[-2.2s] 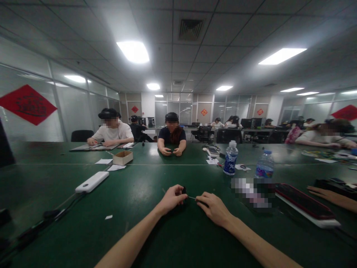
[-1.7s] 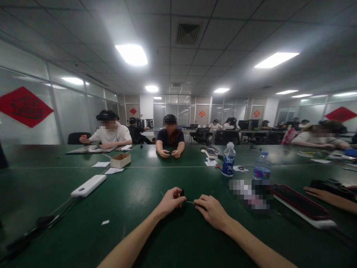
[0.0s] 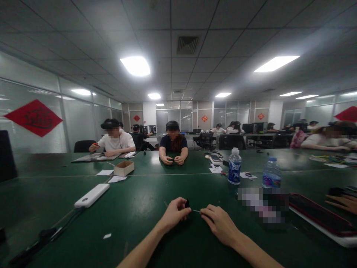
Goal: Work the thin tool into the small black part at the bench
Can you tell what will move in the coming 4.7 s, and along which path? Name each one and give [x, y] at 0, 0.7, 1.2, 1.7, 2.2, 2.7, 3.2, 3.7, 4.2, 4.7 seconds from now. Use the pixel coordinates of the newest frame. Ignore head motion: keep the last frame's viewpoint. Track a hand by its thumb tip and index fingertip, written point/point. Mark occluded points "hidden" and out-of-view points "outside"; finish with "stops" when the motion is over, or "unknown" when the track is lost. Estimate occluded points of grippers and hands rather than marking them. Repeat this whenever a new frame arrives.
left hand: [191, 209]/[189, 205] [193, 209]/[189, 205] [191, 208]/[189, 204] [188, 201]/[188, 200] [189, 203]/[189, 199] [191, 207]/[191, 201] stops

